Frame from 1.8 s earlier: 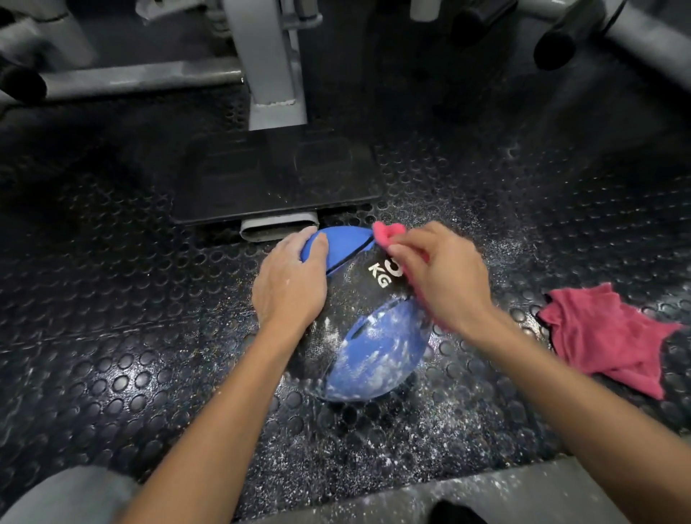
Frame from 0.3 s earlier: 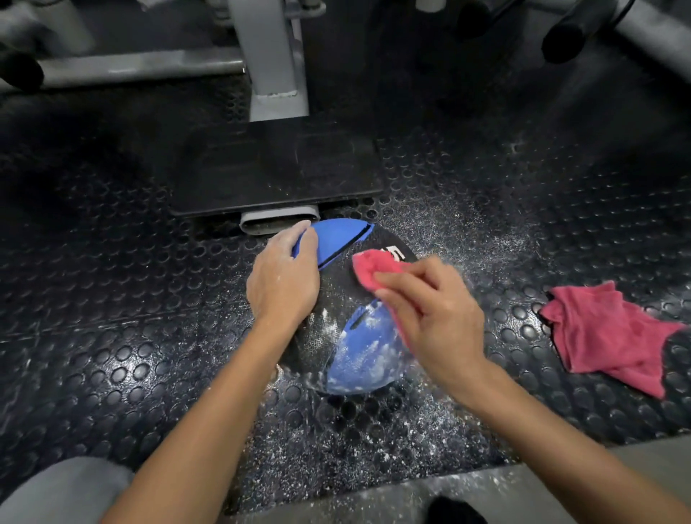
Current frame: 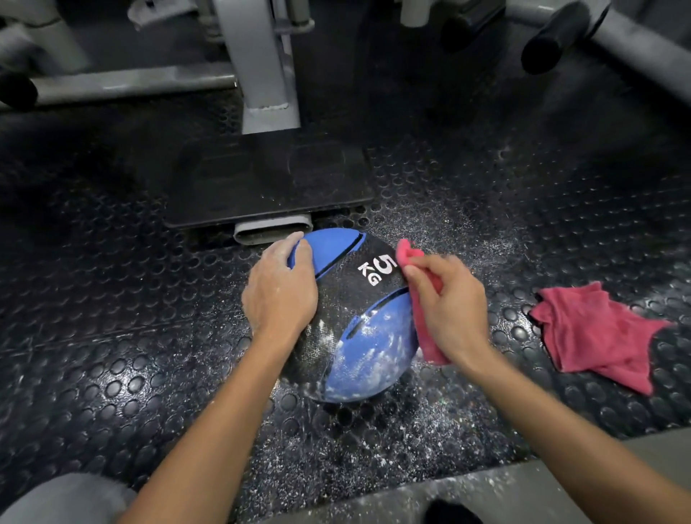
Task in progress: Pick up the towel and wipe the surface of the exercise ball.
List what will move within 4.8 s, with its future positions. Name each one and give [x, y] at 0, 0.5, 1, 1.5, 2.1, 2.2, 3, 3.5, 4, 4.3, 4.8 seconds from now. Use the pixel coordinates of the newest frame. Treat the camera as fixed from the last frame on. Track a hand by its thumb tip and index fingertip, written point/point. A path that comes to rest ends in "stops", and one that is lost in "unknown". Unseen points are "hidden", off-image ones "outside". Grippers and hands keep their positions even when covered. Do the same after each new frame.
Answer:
blue and black medicine ball: [340, 314] [351, 316] [360, 309] [364, 306] [366, 304] [369, 304] [364, 300] [369, 304] [371, 310] [368, 308] [372, 318]
pink towel: [421, 303] [430, 278] [421, 257] [384, 239] [398, 243] [419, 245] [408, 236] [427, 243] [445, 267] [429, 247] [442, 256]
left hand: [299, 237]/[297, 224] [331, 246]/[318, 233] [359, 226]/[359, 215] [361, 217]/[370, 209] [351, 220]/[352, 212] [345, 224]/[342, 214] [322, 226]/[321, 216] [323, 232]/[320, 219] [320, 245]/[317, 228] [317, 241]/[315, 226] [322, 266]/[318, 242]
right hand: [406, 261]/[403, 252] [401, 232]/[396, 234] [396, 211]/[390, 212] [374, 238]/[373, 235] [395, 239]/[387, 230] [410, 225]/[404, 215] [399, 251]/[395, 233] [416, 233]/[413, 228] [430, 238]/[428, 231] [416, 230]/[406, 214] [424, 238]/[417, 224]

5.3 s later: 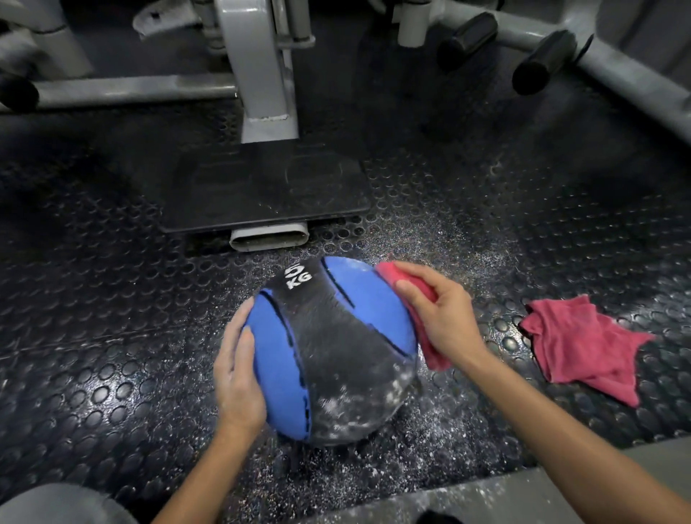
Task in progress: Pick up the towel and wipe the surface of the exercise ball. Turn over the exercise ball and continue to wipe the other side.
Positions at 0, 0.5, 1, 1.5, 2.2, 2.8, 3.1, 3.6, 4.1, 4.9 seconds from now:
blue and black medicine ball: [330, 350] [295, 367] [286, 362] [304, 368] [315, 384] [320, 388] [330, 385] [348, 400] [344, 418] [313, 410]
pink towel: [415, 305] [313, 304] [313, 294] [340, 297] [341, 330] [378, 308] [348, 328] [369, 341] [481, 302] [333, 329]
left hand: [254, 324]/[258, 302] [229, 302]/[234, 280] [214, 293]/[221, 274] [252, 310]/[254, 277] [292, 332]/[297, 291] [283, 335]/[288, 295] [256, 338]/[256, 305] [346, 355]/[338, 316] [300, 335]/[323, 312] [287, 316]/[299, 291]
right hand: [393, 277]/[389, 256] [295, 336]/[283, 303] [305, 303]/[293, 282] [333, 296]/[325, 277] [321, 352]/[309, 327] [357, 292]/[351, 277] [299, 367]/[288, 348] [356, 347]/[352, 330] [465, 259]/[461, 243] [315, 358]/[299, 328]

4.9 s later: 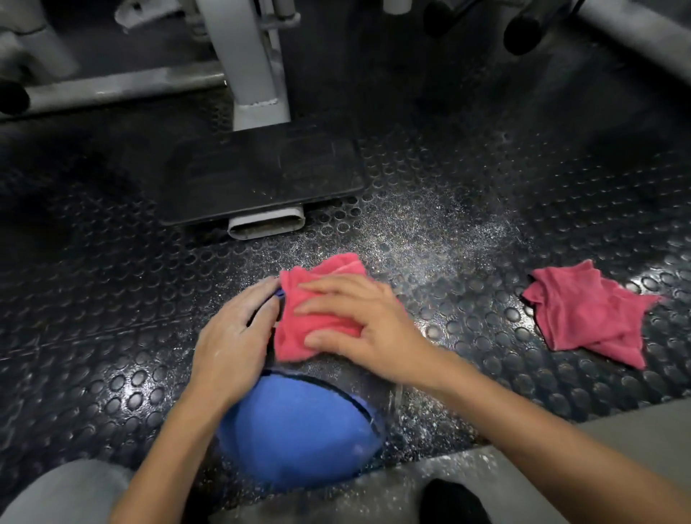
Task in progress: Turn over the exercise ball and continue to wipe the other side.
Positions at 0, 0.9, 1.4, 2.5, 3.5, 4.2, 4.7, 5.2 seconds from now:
blue and black medicine ball: [308, 384] [283, 338] [272, 333] [284, 323] [314, 318] [342, 315] [339, 310] [368, 298]
pink towel: [320, 305] [318, 287] [314, 274] [363, 284] [395, 278] [380, 243] [384, 240] [399, 237]
left hand: [276, 295]/[289, 271] [258, 262]/[270, 243] [236, 255]/[252, 236] [236, 243]/[248, 227] [313, 232]/[324, 218] [302, 231]/[308, 215] [323, 238]/[326, 217] [348, 220]/[364, 211]
right hand: [302, 333]/[287, 306] [308, 309]/[301, 284] [308, 288]/[296, 275] [341, 250]/[337, 257] [377, 240]/[369, 247] [381, 243]/[369, 239] [380, 244]/[375, 230] [388, 245]/[390, 215]

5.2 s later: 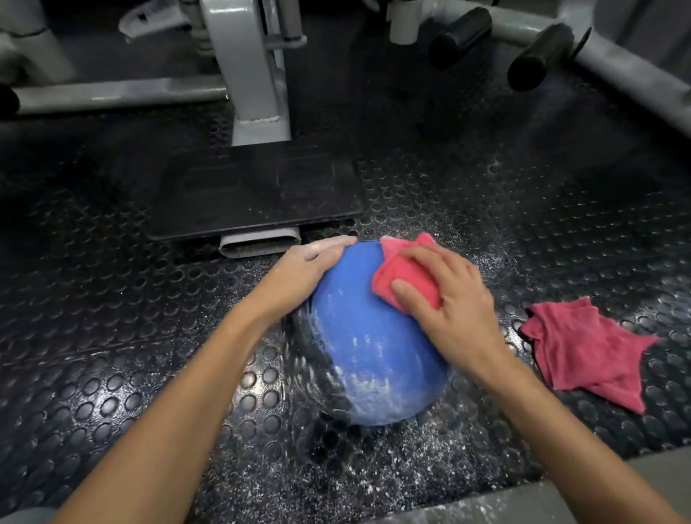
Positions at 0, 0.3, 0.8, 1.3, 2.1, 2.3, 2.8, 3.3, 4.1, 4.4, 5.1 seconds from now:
blue and black medicine ball: [367, 333] [398, 323] [403, 320] [402, 320] [381, 337] [378, 337] [380, 324] [382, 321] [371, 326] [360, 330] [329, 324]
pink towel: [404, 272] [432, 251] [432, 258] [413, 274] [392, 293] [430, 266] [457, 270] [445, 255] [406, 280] [405, 274] [360, 251]
left hand: [349, 249]/[366, 240] [369, 228]/[387, 222] [380, 226]/[386, 223] [379, 230]/[396, 227] [365, 248]/[366, 241] [350, 253]/[350, 243] [349, 234]/[351, 233] [344, 235]/[346, 234] [330, 244]/[334, 246] [315, 257]/[320, 249] [307, 229]/[320, 243]
right hand: [393, 282]/[394, 247] [422, 251]/[416, 236] [390, 278]/[379, 269] [386, 309]/[377, 302] [360, 328]/[356, 315] [424, 263]/[415, 262] [451, 254]/[444, 246] [441, 247]/[438, 239] [398, 293]/[398, 282] [393, 278]/[386, 275] [353, 258]/[346, 257]

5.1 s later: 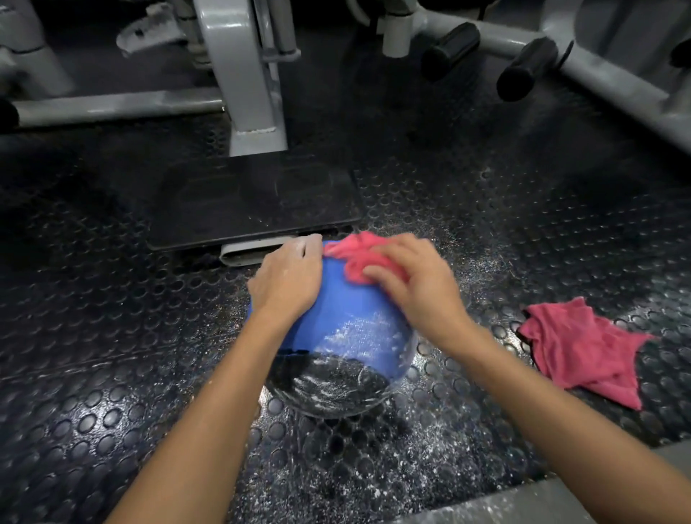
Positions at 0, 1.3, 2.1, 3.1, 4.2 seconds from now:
blue and black medicine ball: [334, 330] [319, 315] [330, 315] [328, 314] [319, 327]
pink towel: [364, 257] [334, 273] [390, 249] [397, 263] [363, 271]
left hand: [310, 237]/[323, 250] [299, 229]/[312, 245] [299, 228]/[302, 226] [297, 227]/[302, 227] [253, 269]/[257, 257]
right hand: [357, 264]/[350, 264] [302, 298]/[310, 287] [379, 222]/[377, 220] [387, 245]/[386, 243] [347, 278]/[354, 260]

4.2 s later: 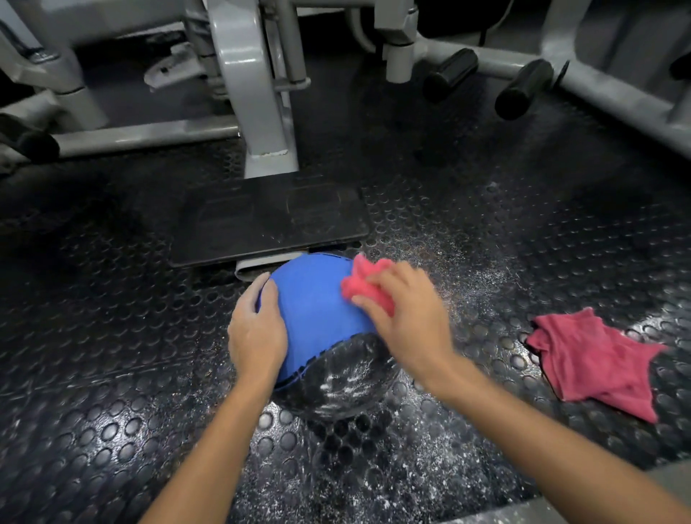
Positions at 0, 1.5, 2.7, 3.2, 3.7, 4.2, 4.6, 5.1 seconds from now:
blue and black medicine ball: [327, 336] [274, 367] [281, 382] [282, 381] [281, 392] [287, 387] [314, 386] [311, 381]
pink towel: [367, 282] [311, 319] [379, 362] [345, 338] [318, 347] [322, 360] [377, 344] [408, 350]
left hand: [266, 282]/[269, 271] [240, 302]/[241, 281] [242, 337]/[236, 304] [256, 332]/[246, 299] [253, 354]/[245, 317] [276, 342]/[269, 307] [334, 348]/[324, 322] [269, 290]/[284, 300]
right hand: [352, 288]/[359, 272] [295, 320]/[305, 308] [361, 320]/[370, 337] [325, 329]/[335, 326] [300, 352]/[312, 331] [304, 370]/[315, 346] [358, 329]/[362, 315] [402, 322]/[394, 318]

